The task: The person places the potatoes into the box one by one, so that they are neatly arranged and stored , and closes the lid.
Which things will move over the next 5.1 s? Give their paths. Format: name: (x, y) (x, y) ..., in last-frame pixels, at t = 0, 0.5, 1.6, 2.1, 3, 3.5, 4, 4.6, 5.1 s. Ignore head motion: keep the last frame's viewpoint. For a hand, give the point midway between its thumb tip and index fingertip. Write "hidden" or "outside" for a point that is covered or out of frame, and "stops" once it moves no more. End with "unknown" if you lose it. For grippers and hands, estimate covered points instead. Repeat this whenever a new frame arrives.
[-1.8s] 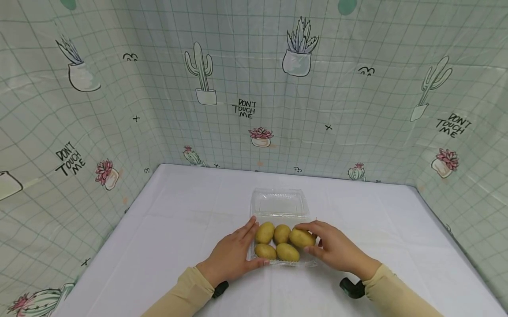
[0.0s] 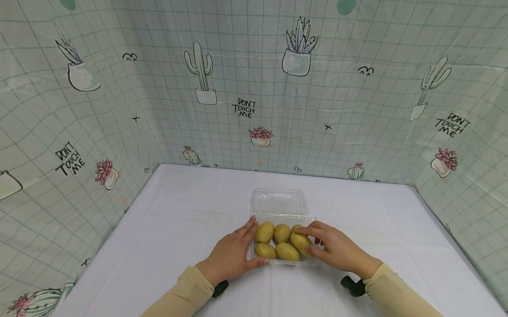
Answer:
right hand: (302, 237) (304, 240) (304, 245) (308, 232) (304, 215) (307, 207) (312, 201) (317, 206) (321, 215)

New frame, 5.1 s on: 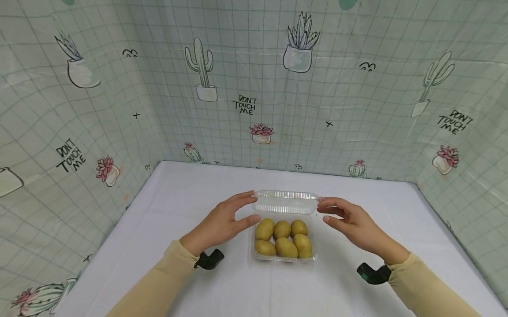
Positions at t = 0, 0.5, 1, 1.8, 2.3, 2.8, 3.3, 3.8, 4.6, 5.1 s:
clear plastic hinged box lid: (286, 203) (287, 204) (286, 206) (286, 216) (284, 224) (284, 231) (284, 234) stops
left hand: (261, 208) (260, 210) (259, 209) (259, 215) (261, 221) (259, 228) (260, 231) stops
right hand: (322, 213) (325, 210) (322, 214) (322, 219) (319, 227) (316, 233) (314, 236) stops

